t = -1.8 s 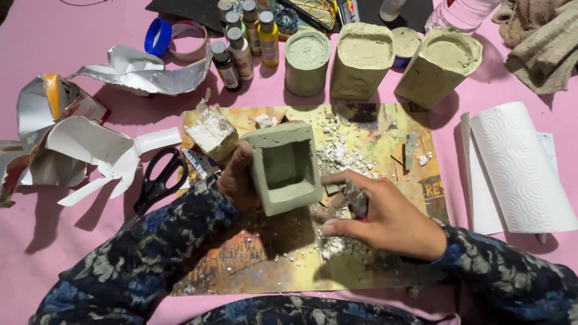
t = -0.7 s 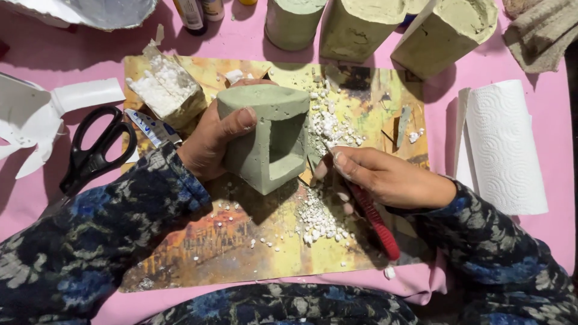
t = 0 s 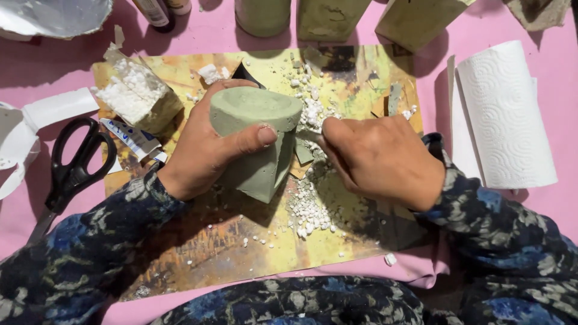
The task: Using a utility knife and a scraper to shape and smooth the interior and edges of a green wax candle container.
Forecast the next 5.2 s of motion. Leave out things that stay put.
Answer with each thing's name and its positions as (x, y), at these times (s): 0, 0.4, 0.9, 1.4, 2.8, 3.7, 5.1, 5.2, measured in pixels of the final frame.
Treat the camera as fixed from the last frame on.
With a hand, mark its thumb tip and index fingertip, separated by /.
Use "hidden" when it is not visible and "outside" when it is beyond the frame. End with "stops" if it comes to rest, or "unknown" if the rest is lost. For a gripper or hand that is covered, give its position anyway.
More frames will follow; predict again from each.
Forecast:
red utility knife: (366, 153) (366, 148) (357, 164) (362, 161) (356, 170) (357, 164) (394, 169) (390, 168)
left hand: (268, 133)/(257, 89) (277, 141)/(261, 88) (281, 147)/(260, 89) (281, 152)/(262, 92) (280, 145)/(263, 92) (281, 148)/(262, 94) (230, 96)/(266, 109) (240, 101)/(276, 116)
right hand: (321, 143)/(342, 142) (319, 134)/(335, 131) (306, 154)/(323, 152) (311, 143)/(326, 141) (306, 157)/(323, 155) (306, 149)/(325, 148) (335, 156)/(358, 160) (333, 158)/(356, 162)

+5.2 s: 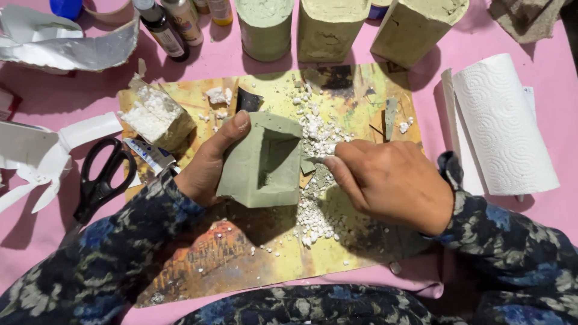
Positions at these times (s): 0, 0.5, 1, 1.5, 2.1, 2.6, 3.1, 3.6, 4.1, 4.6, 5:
green wax candle container: (262, 161) (262, 167) (269, 178) (270, 178) (269, 177) (258, 163) (253, 161) (250, 146) (223, 183) (231, 184) (231, 184)
red utility knife: (384, 173) (384, 170) (388, 172) (385, 183) (382, 190) (383, 163) (383, 202) (381, 189) (379, 197) (343, 215) (327, 210)
left hand: (240, 116)/(276, 128) (255, 122)/(281, 138) (279, 142)/(287, 160) (288, 151)/(284, 163) (284, 146)/(285, 159) (230, 122)/(265, 128) (200, 134)/(260, 115) (255, 196)/(249, 97) (220, 231)/(212, 172) (239, 223)/(207, 196) (237, 218)/(215, 196)
right hand: (329, 166)/(352, 169) (323, 180)/(346, 175) (311, 182)/(342, 183) (308, 184)/(341, 186) (310, 186)/(340, 190) (343, 143)/(360, 160) (342, 132)/(335, 157) (336, 129)/(320, 146) (336, 139)/(342, 171) (290, 191)/(320, 207) (273, 187)/(297, 203)

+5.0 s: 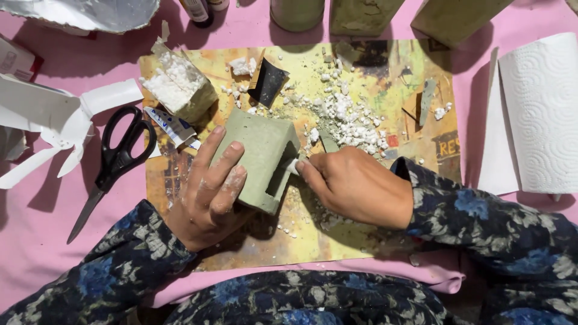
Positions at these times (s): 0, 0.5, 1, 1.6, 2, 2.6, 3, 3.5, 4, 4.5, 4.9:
red utility knife: (357, 194) (353, 212) (354, 210) (354, 228) (354, 229) (355, 226) (356, 222) (350, 199) (334, 228) (393, 191) (389, 203)
left hand: (260, 195)/(242, 171) (247, 185)/(246, 170) (251, 189)/(248, 170) (248, 187)/(250, 170) (248, 184)/(249, 169) (250, 188)/(252, 170) (246, 186)/(252, 169) (265, 199)/(213, 126) (264, 201)/(217, 129) (265, 206)/(215, 134) (261, 206)/(216, 138)
right hand: (301, 166)/(324, 184) (294, 186)/(319, 203) (294, 187)/(318, 207) (291, 195)/(317, 209) (292, 194)/(316, 209) (292, 194)/(318, 209) (295, 187)/(318, 202) (309, 218)/(315, 190) (311, 239)/(285, 167) (363, 143)/(363, 146) (333, 167)/(330, 179)

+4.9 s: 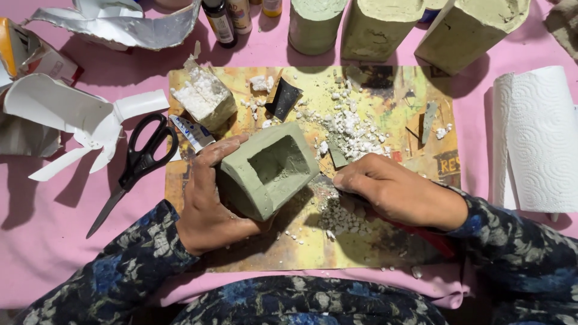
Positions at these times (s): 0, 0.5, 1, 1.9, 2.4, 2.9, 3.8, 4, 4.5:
green wax candle container: (267, 171) (271, 175) (276, 181) stops
red utility knife: (393, 215) (375, 229) (378, 252) (370, 262) (374, 258) (376, 252) (372, 256) (371, 256) (373, 261)
left hand: (270, 213)/(234, 147) (276, 219)/(240, 155) (272, 225)/(252, 162) (275, 225)/(255, 165) stops
right hand: (340, 179)/(336, 190) (320, 181)/(335, 195) (312, 198)/(333, 214) (305, 203)/(330, 222) (306, 194)/(328, 219) (305, 193)/(329, 222) (308, 204)/(333, 224) (308, 203)/(330, 222) (311, 208)/(327, 222)

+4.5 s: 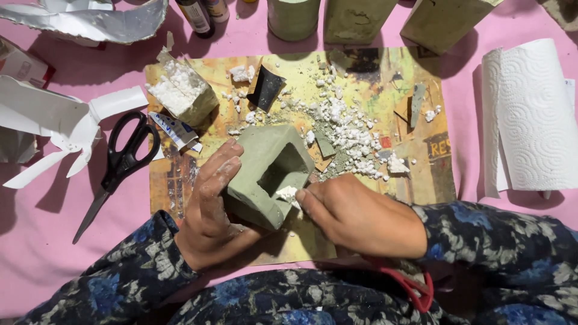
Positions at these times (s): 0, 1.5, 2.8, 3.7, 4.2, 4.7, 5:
green wax candle container: (266, 176) (261, 166) (260, 163) stops
red utility knife: (366, 255) (379, 240) (369, 251) (364, 255) (360, 258) (356, 256) (357, 244)
left hand: (265, 224)/(236, 165) (270, 213)/(225, 149) (268, 210)/(225, 145) (266, 212)/(223, 143) (271, 209)/(224, 142) (270, 206)/(220, 139) (275, 205)/(220, 139)
right hand: (301, 203)/(319, 216) (312, 178)/(340, 195) (303, 196)/(327, 213) (304, 205)/(327, 221) (303, 207)/(324, 221) (299, 208)/(322, 224) (307, 195)/(328, 211)

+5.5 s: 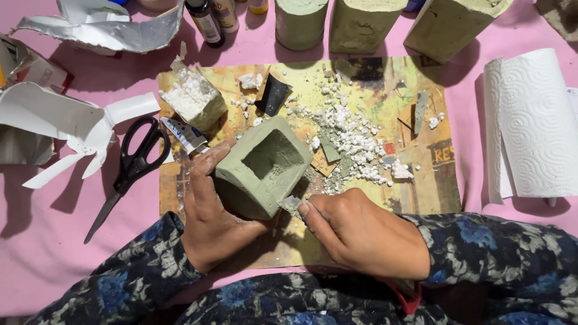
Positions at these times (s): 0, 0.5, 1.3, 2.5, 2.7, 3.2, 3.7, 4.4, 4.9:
red utility knife: (357, 260) (357, 260) (355, 257) (370, 253) (371, 262) (368, 264) (366, 265) (375, 264) (377, 271)
left hand: (277, 213)/(226, 147) (275, 212)/(227, 147) (278, 211)/(227, 149) (272, 217)/(230, 155) (275, 217)/(233, 158) (280, 219)/(234, 157) (279, 218)/(234, 157) stops
right hand: (303, 211)/(326, 227) (304, 208)/(325, 223) (302, 209)/(321, 223) (310, 200)/(330, 215) (307, 214)/(325, 222) (307, 218)/(324, 224) (306, 219)/(322, 226) (309, 204)/(325, 216) (302, 209)/(330, 226)

